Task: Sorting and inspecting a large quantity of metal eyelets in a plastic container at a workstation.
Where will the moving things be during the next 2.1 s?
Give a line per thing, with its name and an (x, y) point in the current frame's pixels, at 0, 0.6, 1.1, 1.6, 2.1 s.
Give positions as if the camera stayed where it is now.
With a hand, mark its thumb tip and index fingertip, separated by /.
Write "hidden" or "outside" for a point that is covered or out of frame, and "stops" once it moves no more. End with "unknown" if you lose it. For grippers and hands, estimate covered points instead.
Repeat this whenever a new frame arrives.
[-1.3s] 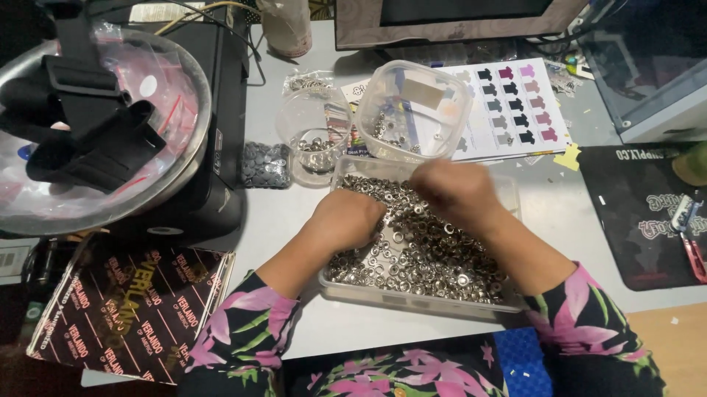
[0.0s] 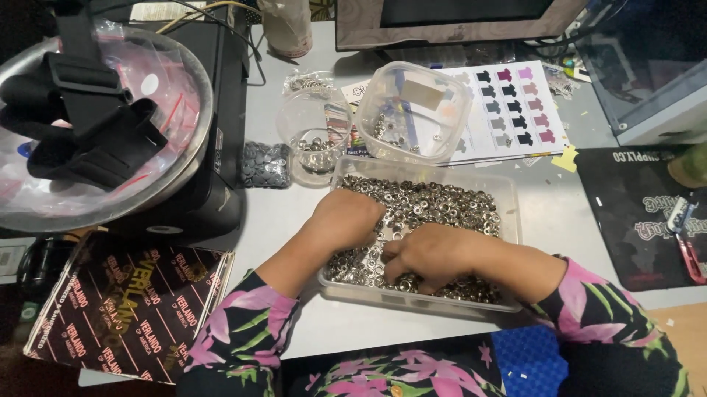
small silver metal eyelet: hidden hidden hidden (388, 231) (431, 152)
left hand: (370, 237)/(369, 223) (375, 240)/(375, 228) (381, 266)/(374, 243) (372, 234)/(373, 235) (384, 243)/(382, 234)
right hand: (426, 288)/(394, 283) (419, 200)/(411, 205) (400, 262)/(396, 257) (402, 257)/(401, 254) (431, 155)/(429, 156)

